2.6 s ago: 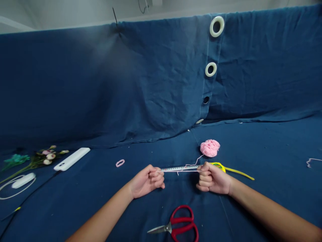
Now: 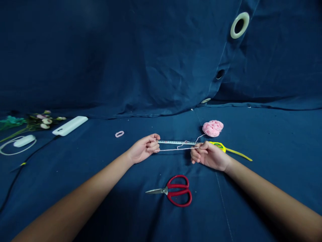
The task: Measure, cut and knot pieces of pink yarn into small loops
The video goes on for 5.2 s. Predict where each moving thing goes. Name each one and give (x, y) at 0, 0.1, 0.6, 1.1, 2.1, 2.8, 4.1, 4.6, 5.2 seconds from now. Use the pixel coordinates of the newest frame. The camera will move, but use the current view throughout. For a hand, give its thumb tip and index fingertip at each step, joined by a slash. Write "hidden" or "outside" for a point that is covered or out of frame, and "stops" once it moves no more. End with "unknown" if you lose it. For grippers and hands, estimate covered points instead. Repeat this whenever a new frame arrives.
short piece of pink yarn: (176, 149) (176, 149) (175, 161) (180, 160) stops
left hand: (157, 139)/(158, 139) (156, 139)/(159, 138) (170, 151)/(176, 148) (180, 160)/(184, 147) (183, 160)/(181, 165) stops
right hand: (199, 148)/(209, 153) (199, 148)/(209, 153) (189, 153)/(198, 164) (183, 163)/(181, 162) (184, 167)/(184, 162) (184, 164)/(183, 160) (185, 166)/(182, 155) (185, 163)/(184, 162) (185, 161)/(183, 162)

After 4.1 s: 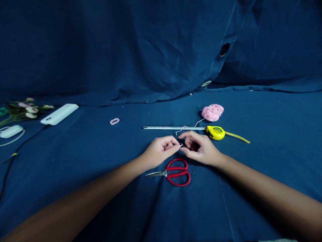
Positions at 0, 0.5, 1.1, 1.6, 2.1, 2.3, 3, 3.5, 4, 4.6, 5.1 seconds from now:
right hand: (183, 151)/(180, 140) (183, 148)/(182, 147) (183, 146)/(181, 146) (183, 144)/(184, 147) (183, 143)/(184, 148) (184, 143)/(181, 141) (182, 147)/(180, 143) (182, 147)/(179, 141) (184, 145)/(183, 146) (185, 143)/(186, 147) (184, 143)/(187, 147)

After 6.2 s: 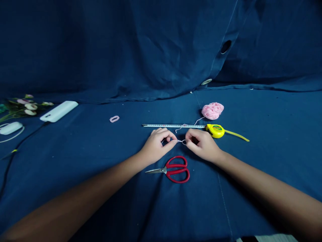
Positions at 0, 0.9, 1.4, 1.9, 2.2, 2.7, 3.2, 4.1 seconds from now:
left hand: (176, 141)/(176, 142) (177, 145)/(176, 144) (177, 144)/(176, 144) (177, 145)/(176, 144) (177, 144)/(176, 145) (177, 144)/(175, 145) (181, 148)/(182, 141) (177, 139)/(176, 147)
right hand: (188, 142)/(189, 144) (189, 147)/(189, 145) (191, 145)/(192, 146) (190, 146)/(190, 148) (192, 147)/(191, 148) (190, 149)/(190, 147) (185, 149)/(189, 151) (182, 142)/(180, 139)

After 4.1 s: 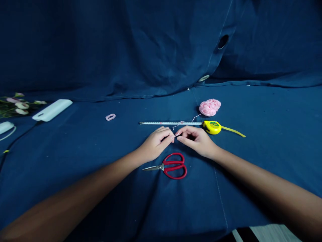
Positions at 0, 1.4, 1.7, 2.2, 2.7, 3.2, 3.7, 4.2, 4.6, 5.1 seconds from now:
right hand: (179, 139)/(177, 136) (177, 142)/(175, 140) (177, 143)/(176, 142) (178, 142)/(177, 145) (178, 144)/(180, 149) (178, 144)/(178, 144) (179, 143)/(179, 142) (178, 146)/(177, 140) (177, 144)/(174, 139) (179, 144)/(180, 144)

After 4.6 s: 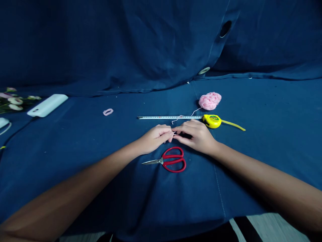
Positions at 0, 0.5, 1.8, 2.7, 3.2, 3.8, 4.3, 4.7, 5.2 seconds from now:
short piece of pink yarn: (174, 134) (174, 135) (179, 138) (176, 132) (171, 122) (177, 119) (173, 118) (174, 126) (174, 125)
left hand: (173, 133)/(170, 143) (174, 134)/(169, 144) (177, 140)/(171, 146) (174, 132)/(171, 141) (165, 123)/(166, 130) (165, 124)/(166, 130) (156, 118)/(158, 125) (161, 125)/(155, 131) (165, 124)/(159, 129)
right hand: (176, 138)/(173, 133) (177, 138)/(178, 138) (181, 142)/(179, 139) (182, 132)/(183, 135) (187, 121)/(190, 125) (195, 113)/(196, 117) (189, 116)/(190, 120) (185, 121)/(187, 126) (186, 121)/(187, 126)

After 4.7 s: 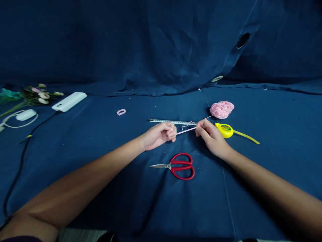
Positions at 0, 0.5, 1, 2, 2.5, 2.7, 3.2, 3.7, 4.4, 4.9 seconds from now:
short piece of pink yarn: (185, 131) (186, 130) (186, 134) (183, 138) (185, 140) stops
left hand: (173, 129)/(167, 134) (177, 128)/(171, 133) (176, 135)/(174, 136) (183, 137)/(180, 137) (186, 140)/(181, 140) (185, 140)/(181, 141) (186, 139)/(187, 140) (185, 139)/(179, 147) (185, 140)/(183, 149) (186, 140)/(185, 149)
right hand: (197, 127)/(197, 132) (198, 127)/(199, 132) (197, 129)/(197, 133) (188, 141)/(187, 142) (187, 142)/(186, 143) (187, 144)/(186, 144) (188, 143)/(186, 143) (188, 143)/(186, 143) (189, 143)/(187, 145) (189, 143)/(189, 145)

